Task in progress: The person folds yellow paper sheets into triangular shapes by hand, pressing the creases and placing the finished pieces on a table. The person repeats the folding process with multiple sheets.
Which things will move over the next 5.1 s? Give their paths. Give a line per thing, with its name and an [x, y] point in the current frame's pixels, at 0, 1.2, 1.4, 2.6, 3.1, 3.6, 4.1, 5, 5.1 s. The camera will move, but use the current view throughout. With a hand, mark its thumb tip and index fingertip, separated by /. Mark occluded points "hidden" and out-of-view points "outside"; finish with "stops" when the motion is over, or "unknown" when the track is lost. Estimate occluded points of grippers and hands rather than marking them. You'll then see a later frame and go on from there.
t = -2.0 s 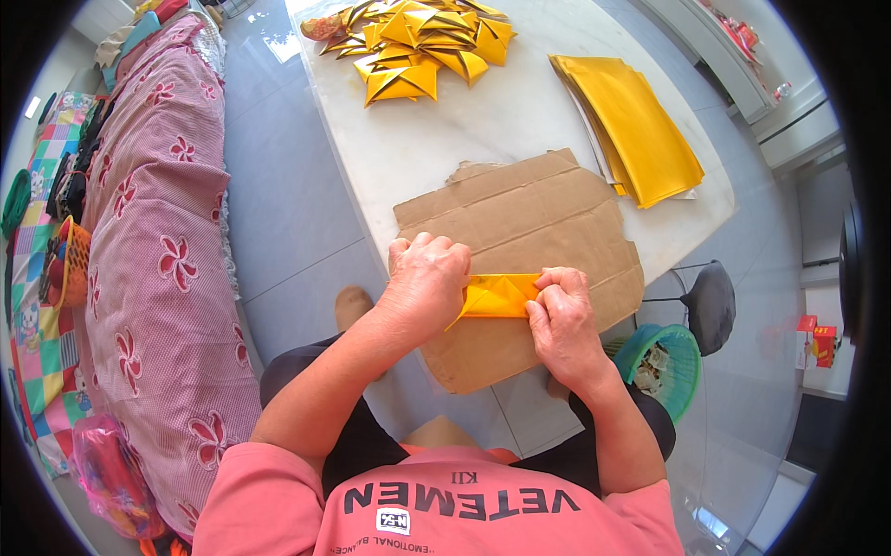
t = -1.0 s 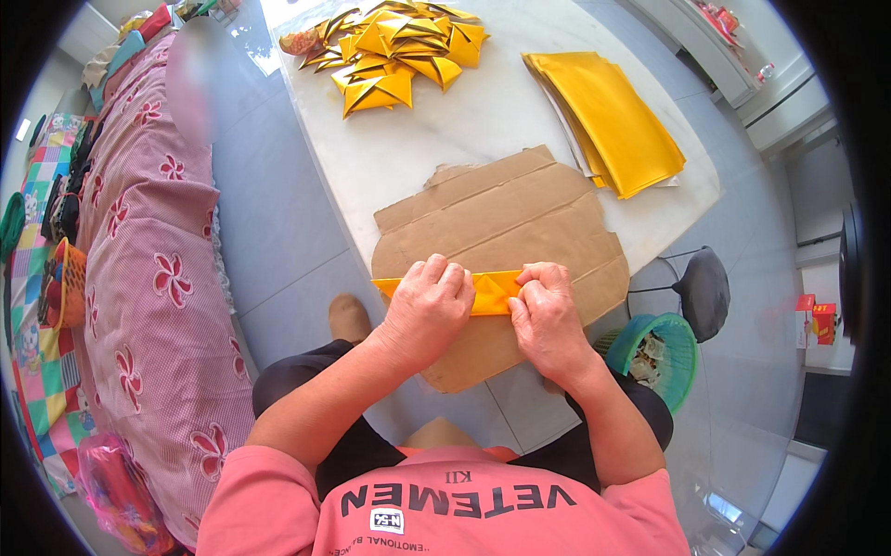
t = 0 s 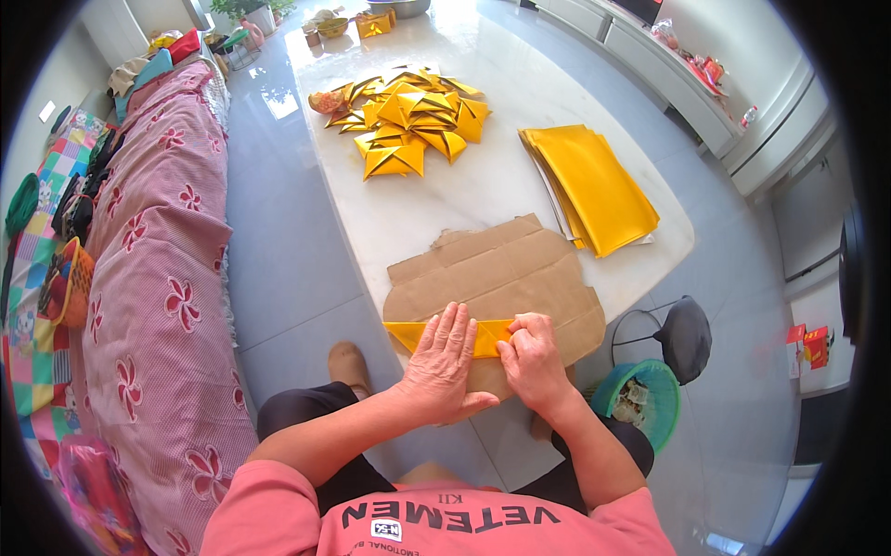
folded yellow foil paper: [480, 338] [485, 337] [485, 336] [506, 372] [524, 326] [498, 323] [515, 318] [518, 328] [518, 329]
right hand: [501, 349]/[509, 339] [502, 399]/[516, 345] [500, 396]/[520, 340] [520, 362]/[510, 375] [545, 319]/[537, 324] [511, 323]/[503, 333] [527, 315]/[522, 325] [534, 316]/[530, 329] [534, 315]/[529, 329]

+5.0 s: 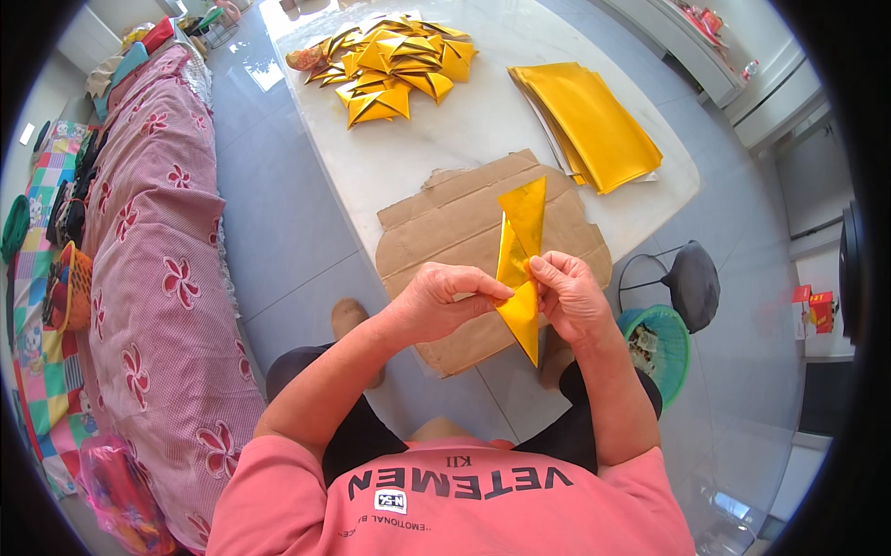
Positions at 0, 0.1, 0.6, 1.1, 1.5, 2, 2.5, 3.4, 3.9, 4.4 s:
folded yellow foil paper: [519, 268] [519, 269] [506, 225] [505, 226] [507, 207] [515, 215] [523, 223] [541, 239] stops
left hand: [495, 305]/[505, 295] [494, 307]/[504, 298] [483, 282]/[495, 273] [486, 282]/[496, 268] [483, 274]/[491, 266] [496, 284]/[497, 277] [500, 289]/[501, 281] [489, 287]/[472, 228] [499, 282]/[493, 266] [490, 279]/[491, 277]
right hand: [536, 254]/[532, 269] [535, 253]/[531, 269] [533, 283]/[528, 232] [519, 290]/[510, 266] [520, 280]/[513, 268] [541, 262]/[524, 254] [541, 261]/[532, 262] [515, 276]/[519, 244] stops

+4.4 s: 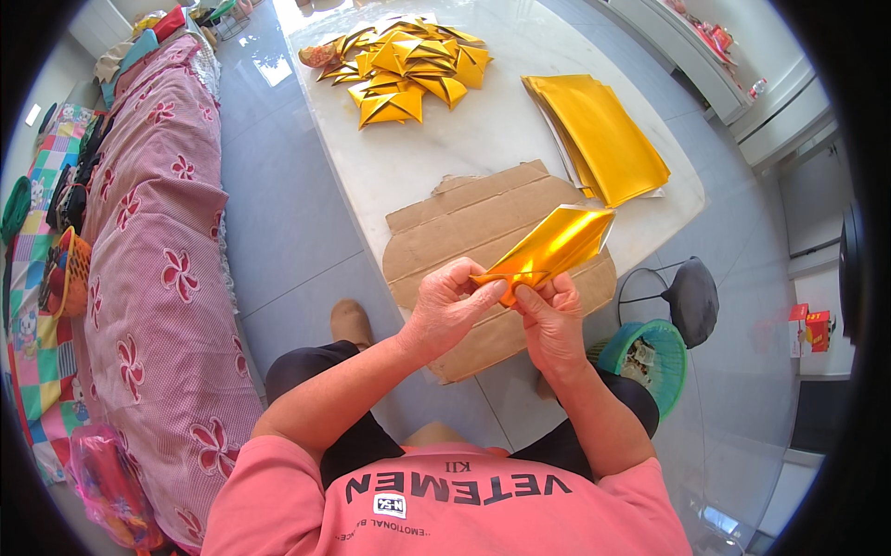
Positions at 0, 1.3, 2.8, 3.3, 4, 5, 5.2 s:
folded yellow foil paper: [546, 252] [532, 271] [542, 268] [538, 268] [526, 271] [535, 304] [501, 310]
left hand: [497, 288]/[498, 286] [497, 284]/[498, 278] [482, 278]/[478, 276] [486, 280]/[488, 277] [502, 287]/[509, 290] [480, 246]/[494, 264] [486, 262]/[503, 282]
right hand: [519, 289]/[527, 255] [509, 297]/[500, 283] [521, 291]/[515, 277] [517, 292]/[510, 278] [519, 287]/[510, 280] [524, 296]/[532, 275] [522, 296]/[523, 281]

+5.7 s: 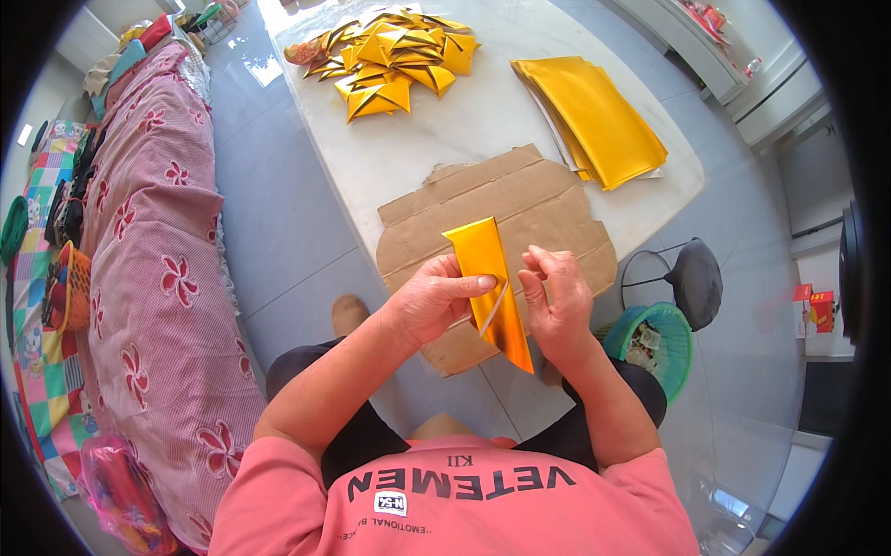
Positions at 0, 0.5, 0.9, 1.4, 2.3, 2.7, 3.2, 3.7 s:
folded yellow foil paper: [490, 288] [494, 284] [493, 284] [492, 315] [490, 311] [486, 290] [484, 289] [483, 309]
left hand: [486, 278]/[496, 262] [493, 284]/[502, 269] [495, 278]/[501, 264] [508, 298]/[513, 287] [499, 289]/[505, 280] [486, 269]/[491, 258] [489, 271]/[491, 257] [494, 285]/[497, 278]
right hand: [523, 273]/[528, 257] [510, 291]/[512, 286] [507, 289]/[514, 294] [523, 269]/[512, 270] [523, 267]/[513, 282] [506, 287]/[502, 290] [505, 285]/[506, 285] [521, 270]/[514, 274]

